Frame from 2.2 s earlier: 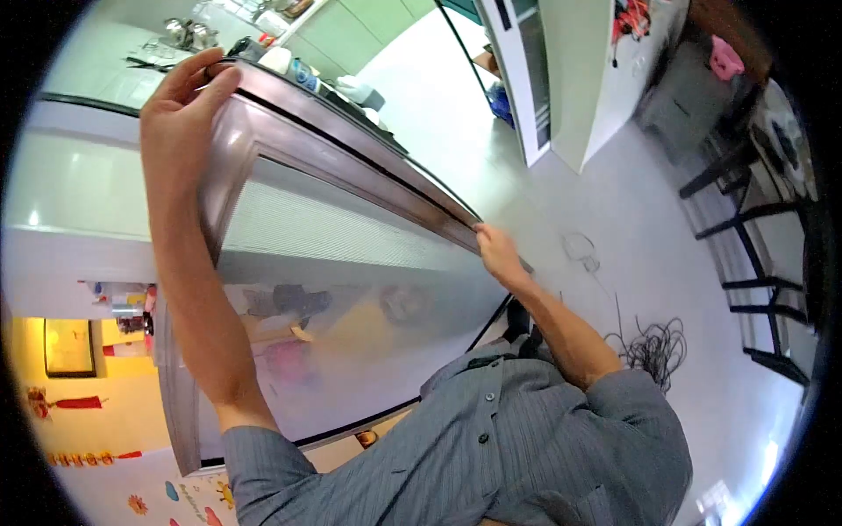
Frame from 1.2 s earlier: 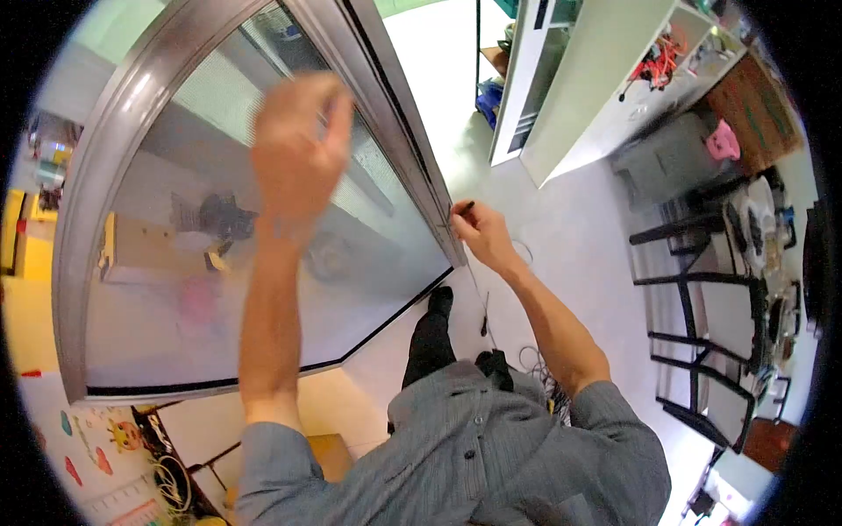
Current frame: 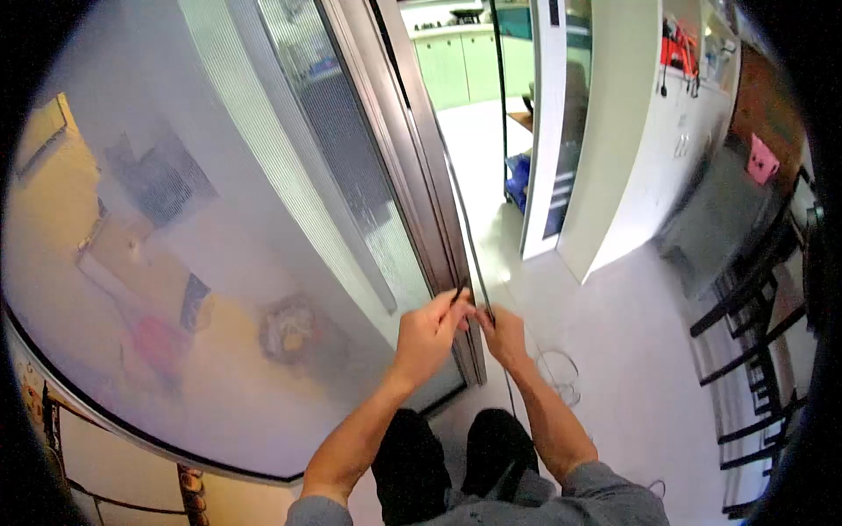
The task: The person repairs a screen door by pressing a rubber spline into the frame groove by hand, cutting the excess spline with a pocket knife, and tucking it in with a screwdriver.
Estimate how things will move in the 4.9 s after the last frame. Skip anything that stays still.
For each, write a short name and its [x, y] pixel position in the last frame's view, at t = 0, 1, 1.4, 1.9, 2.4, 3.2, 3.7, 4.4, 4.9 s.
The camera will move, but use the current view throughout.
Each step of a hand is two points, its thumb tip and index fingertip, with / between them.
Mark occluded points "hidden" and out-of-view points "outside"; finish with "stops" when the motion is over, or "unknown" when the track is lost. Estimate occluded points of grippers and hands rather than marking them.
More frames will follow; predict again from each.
small black-handled pocket knife: [458, 293] [156, 98] [167, 42] outside [460, 134] [437, 82] [419, 63] stops
long black rubber spline: [476, 270] outside outside [386, 49] stops
left hand: [465, 302]/[464, 290] [146, 75]/[187, 97] [160, 11]/[198, 38] outside [449, 183]/[449, 168] [439, 204]/[431, 186] [443, 211]/[440, 200] [415, 129]/[406, 107] [409, 119]/[411, 105]

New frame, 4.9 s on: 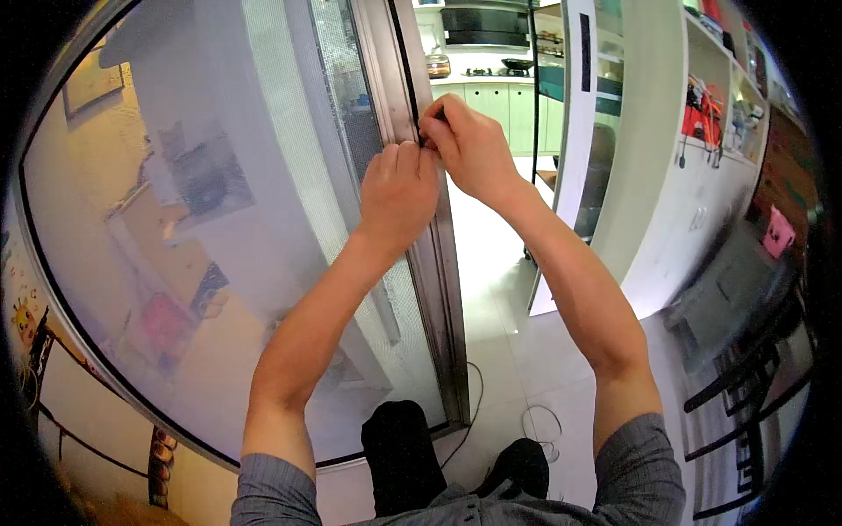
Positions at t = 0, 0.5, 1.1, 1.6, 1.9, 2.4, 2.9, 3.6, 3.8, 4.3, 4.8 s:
small black-handled pocket knife: [434, 121] [436, 124] [440, 123] [440, 165] [445, 174] [440, 110] [435, 129] [447, 193] [449, 199] [449, 246] [457, 189]
long black rubber spline: [414, 105] [414, 105] [414, 98] [417, 133] [420, 142] [414, 136] [414, 127] [425, 177] [428, 185] [431, 218] [429, 213]
left hand: [424, 171]/[427, 159] [397, 152]/[408, 125] [398, 136]/[418, 111] [408, 173]/[427, 148] [406, 195]/[428, 170] [401, 202]/[423, 172] [403, 176]/[422, 150] [420, 235]/[432, 212] [420, 246]/[436, 224] [427, 276]/[437, 258] [439, 285]/[447, 267]
right hand: [423, 121]/[435, 122] [435, 123]/[438, 123] [431, 129]/[439, 127] [436, 163]/[443, 159] [443, 173]/[446, 172] [436, 107]/[437, 107] [424, 130]/[434, 127] [445, 191]/[446, 186] [446, 196]/[448, 193] [448, 243]/[451, 237] [447, 192]/[449, 184]

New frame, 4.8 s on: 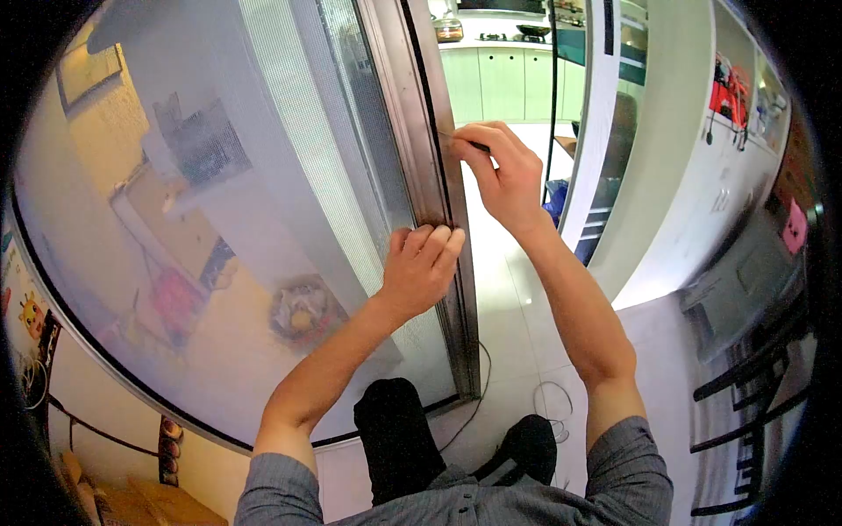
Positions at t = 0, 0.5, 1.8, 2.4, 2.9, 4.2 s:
small black-handled pocket knife: [471, 143] hidden [422, 246] [423, 260] [424, 270] hidden
long black rubber spline: [439, 171] [443, 184] [454, 255] [463, 254] [447, 195] [444, 186]
left hand: [451, 253]/[460, 233] [451, 259]/[460, 242] [434, 240]/[414, 215] [443, 278]/[439, 272] [436, 268]/[422, 261] [450, 91]/[435, 95]
right hand: [460, 147]/[462, 139] [452, 156]/[447, 141] [465, 283]/[466, 274] [484, 259]/[476, 245] [457, 172]/[453, 166] [457, 216]/[458, 211]

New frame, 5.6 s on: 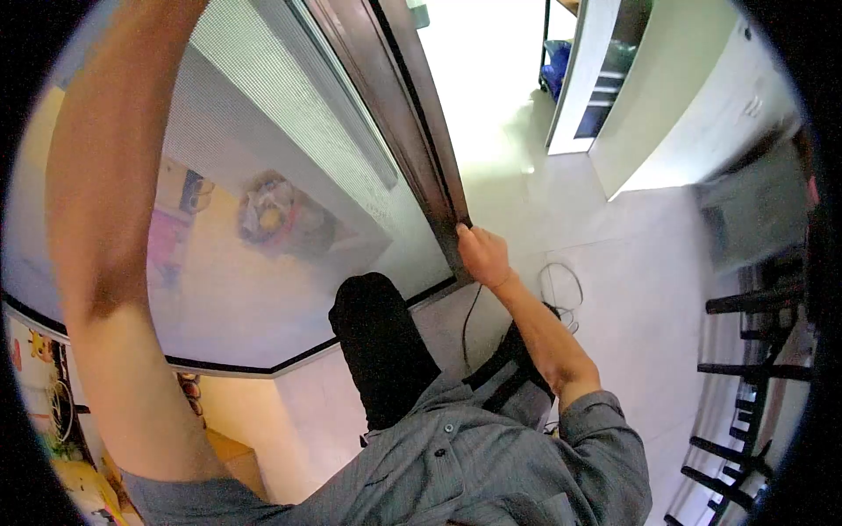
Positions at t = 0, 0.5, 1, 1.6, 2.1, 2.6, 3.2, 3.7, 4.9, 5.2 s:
small black-handled pocket knife: hidden hidden hidden hidden hidden hidden [460, 278] [464, 261] [466, 250] [466, 252]
long black rubber spline: hidden [485, 339] [482, 356] [483, 349] [565, 455] stops

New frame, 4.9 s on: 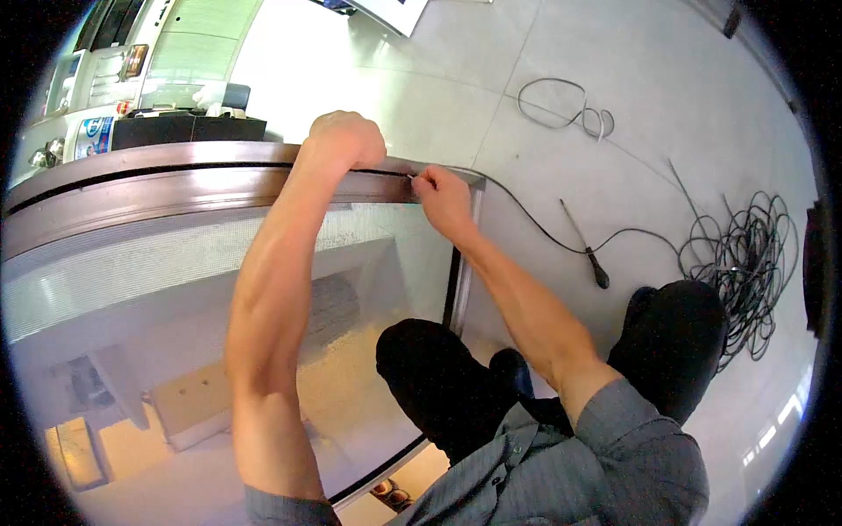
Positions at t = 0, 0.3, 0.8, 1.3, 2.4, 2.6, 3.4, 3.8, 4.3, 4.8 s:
left hand: [375, 149]/[355, 152] [376, 148]/[356, 152] [362, 152]/[356, 155] [379, 150]/[351, 152] [385, 163]/[365, 164] [387, 158]/[379, 157] unknown
right hand: [415, 177]/[419, 182] [411, 178]/[415, 182] [411, 178]/[417, 181] [437, 185]/[441, 188] [526, 94]/[535, 94] outside unknown

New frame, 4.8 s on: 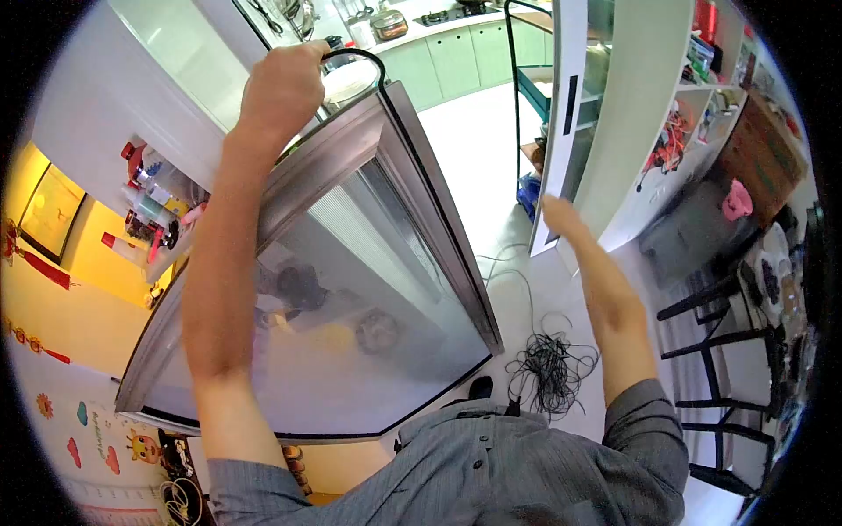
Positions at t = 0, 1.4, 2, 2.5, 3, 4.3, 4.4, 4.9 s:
small black-handled pocket knife: hidden hidden [494, 378] [494, 351] stops
left hand: [317, 60]/[321, 55] [497, 387]/[495, 385] [492, 373]/[489, 372] [503, 332]/[499, 327] [498, 344]/[494, 334] [507, 341]/[501, 331] [508, 339]/[501, 330] [493, 348]/[492, 336]
right hand: [545, 206]/[545, 207] [496, 391]/[493, 391] [495, 380]/[492, 380] [495, 355]/[491, 355] [497, 347]/[494, 347] stops

